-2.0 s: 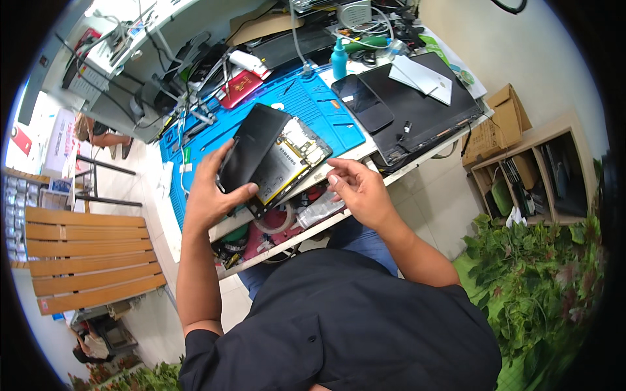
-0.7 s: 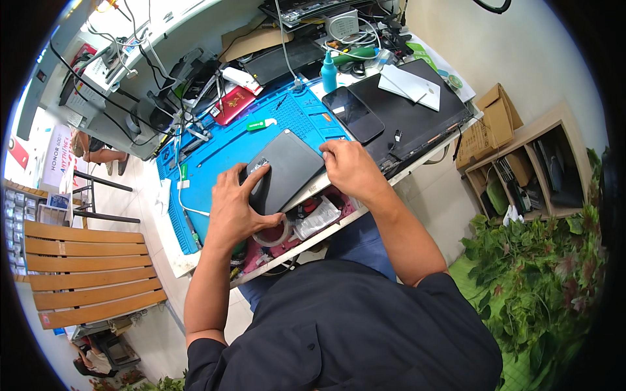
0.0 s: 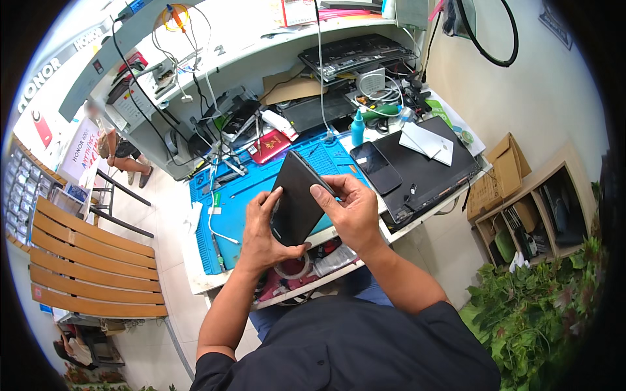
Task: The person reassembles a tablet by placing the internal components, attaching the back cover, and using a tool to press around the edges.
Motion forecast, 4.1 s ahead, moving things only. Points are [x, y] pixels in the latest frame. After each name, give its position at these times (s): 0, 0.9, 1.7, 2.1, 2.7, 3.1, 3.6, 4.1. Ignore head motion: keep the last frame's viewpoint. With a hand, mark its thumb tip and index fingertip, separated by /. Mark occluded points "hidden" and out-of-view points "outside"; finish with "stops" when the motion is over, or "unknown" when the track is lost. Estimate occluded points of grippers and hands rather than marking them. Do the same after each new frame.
black Samsung tablet body: [304, 196] [297, 202] [296, 204] [294, 203] [279, 216] stops
black tablet back cover: [299, 197] [291, 203] [291, 205] [289, 204] [274, 219] stops
left hand: [305, 248]/[280, 190] [298, 254]/[275, 192] [296, 258]/[276, 193] [295, 243]/[273, 183] [250, 174]/[269, 176] [252, 177]/[269, 180] stops
right hand: [314, 190]/[317, 183] [286, 214]/[296, 175] [301, 196]/[299, 176] [305, 195]/[300, 179] [283, 216]/[279, 199] [288, 217]/[283, 202] [286, 217]/[282, 203] [287, 212]/[285, 202]

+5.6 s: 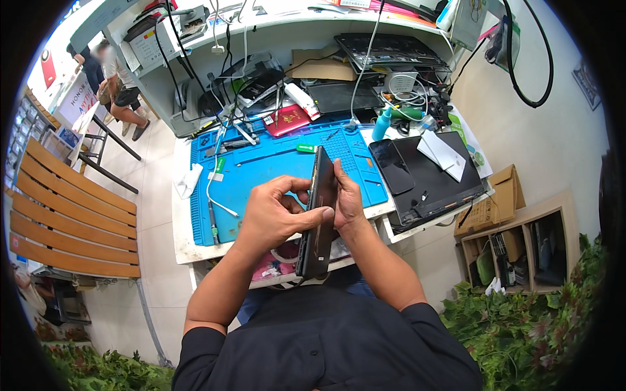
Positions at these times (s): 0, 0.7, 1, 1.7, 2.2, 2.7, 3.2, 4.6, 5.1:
black Samsung tablet body: [318, 215] [312, 197] [320, 195] [311, 183] [312, 183] [325, 194] [321, 200] [317, 204] [324, 207]
black tablet back cover: [310, 212] [310, 197] [319, 195] [304, 181] [292, 175] [272, 174] [259, 180] [280, 191] [297, 198]
left hand: [326, 214]/[311, 191] [306, 234]/[279, 181] [304, 248]/[284, 177] [304, 235]/[289, 175] [285, 221]/[288, 173] [244, 200]/[281, 185] [228, 219]/[267, 188] [274, 256]/[278, 190] [308, 266]/[285, 188]
right hand: [342, 158]/[314, 164] [361, 162]/[341, 162] [367, 171]/[350, 173] [301, 207]/[312, 165] [304, 202]/[311, 163] [343, 204]/[309, 176] [334, 199]/[316, 184] [324, 206]/[316, 189] [362, 183]/[319, 175]

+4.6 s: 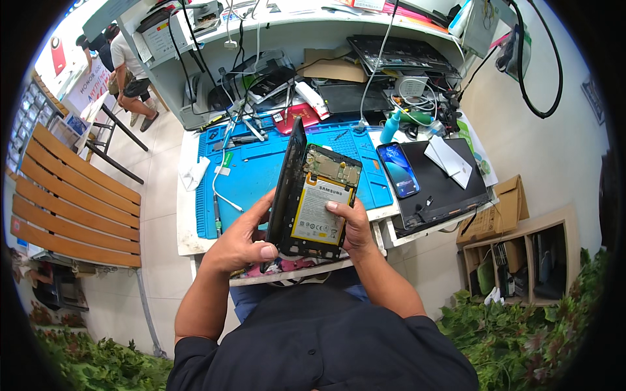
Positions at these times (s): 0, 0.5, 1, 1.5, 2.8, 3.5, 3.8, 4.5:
black Samsung tablet body: [323, 203] [329, 206] [326, 195] [319, 196] [322, 182] [319, 173] [304, 179] [268, 182]
black tablet back cover: [287, 188] [303, 196] [323, 194] [319, 196] [322, 184] [319, 173] [303, 183] [268, 186]
left hand: [278, 252]/[285, 188] [310, 264]/[292, 185] [320, 255]/[301, 181] [295, 180]/[298, 180] [311, 188]/[312, 176] [310, 165]/[308, 158] [298, 168]/[289, 157] [272, 181]/[264, 167]
right hand: [330, 206]/[322, 188] [368, 185]/[326, 175] [359, 188]/[319, 175] [331, 193]/[321, 178] [353, 181]/[345, 170] [345, 179]/[340, 169] [333, 185]/[331, 173] [301, 189]/[301, 171]

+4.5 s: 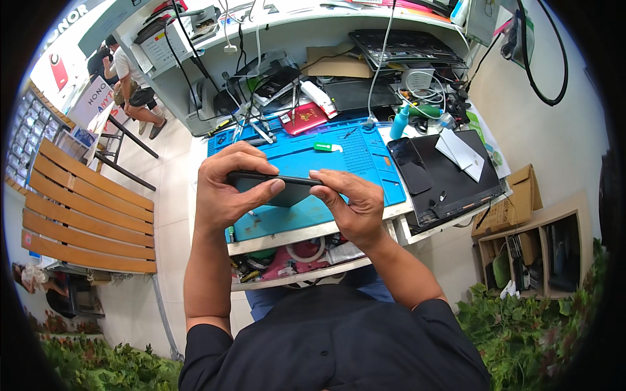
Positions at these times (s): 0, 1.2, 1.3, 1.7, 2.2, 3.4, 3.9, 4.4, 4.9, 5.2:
black Samsung tablet body: [278, 186] [261, 180] [267, 175] [278, 182] [269, 192] [298, 193] [317, 193] [317, 178] [293, 187] [279, 189]
black tablet back cover: [278, 190] [259, 183] [265, 178] [276, 185] [268, 195] [297, 196] [316, 196] [316, 182] [293, 191] [279, 193]
left hand: [281, 185]/[272, 171] [255, 165]/[251, 156] [254, 162]/[249, 153] [262, 177]/[255, 160] [257, 189]/[255, 180] [284, 191]/[281, 181] [312, 194]/[313, 182] [307, 171]/[305, 159] [283, 191]/[276, 175] [261, 190]/[254, 179]
right hand: [311, 191]/[311, 173] [281, 184]/[281, 174] [290, 178]/[291, 168] [294, 181]/[296, 169] [279, 190]/[287, 188] [329, 195]/[330, 183] [340, 198]/[340, 186] [344, 195]/[344, 181] [318, 195]/[318, 177] [309, 196]/[306, 178]

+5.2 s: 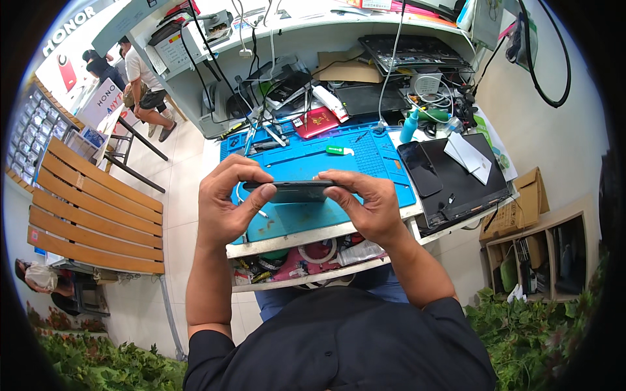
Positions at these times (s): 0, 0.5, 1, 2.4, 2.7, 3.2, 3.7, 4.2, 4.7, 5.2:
black Samsung tablet body: [293, 190] [299, 191] [281, 184] [315, 208] [312, 215] [304, 195] [310, 211] [310, 211] [314, 213] [315, 214]
black tablet back cover: [293, 194] [299, 195] [281, 187] [315, 208] [312, 215] hidden hidden hidden hidden hidden
left hand: [276, 190]/[269, 180] [293, 197]/[291, 182] [253, 192]/[249, 184] [301, 217]/[297, 187] [293, 217]/[288, 175] [268, 185]/[282, 176] [292, 195]/[296, 176] [294, 196]/[292, 177] [300, 196]/[297, 178] [302, 197]/[297, 179]
right hand: [323, 196]/[320, 179] [312, 197]/[308, 179] [321, 189]/[314, 175] [325, 214]/[321, 207] [358, 208]/[357, 191] [330, 217]/[334, 202] [322, 214]/[329, 176] [326, 215]/[333, 178] [331, 214]/[340, 181] [334, 212]/[342, 183]

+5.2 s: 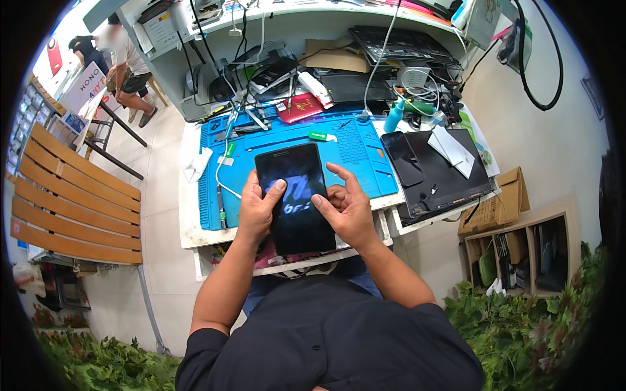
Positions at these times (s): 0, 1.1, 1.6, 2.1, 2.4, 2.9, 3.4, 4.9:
black Samsung tablet body: [296, 199] [305, 202] [313, 193] [320, 190] [325, 189] [328, 188] [332, 185] [312, 187]
small SIM card tray: hidden hidden hidden hidden [206, 121] [279, 143] [288, 162] hidden
left hand: [284, 182]/[279, 164] [267, 181]/[256, 159] [215, 130]/[212, 129] [209, 130]/[205, 130] [203, 123]/[202, 124] [273, 143]/[272, 142] [284, 160]/[284, 160] [281, 153]/[276, 156]
right hand: [315, 198]/[324, 169] [321, 194]/[330, 167] [328, 185]/[335, 161] [335, 181]/[337, 160] [338, 180]/[337, 160] [340, 179]/[338, 157] [343, 177]/[339, 157] [329, 185]/[344, 158]

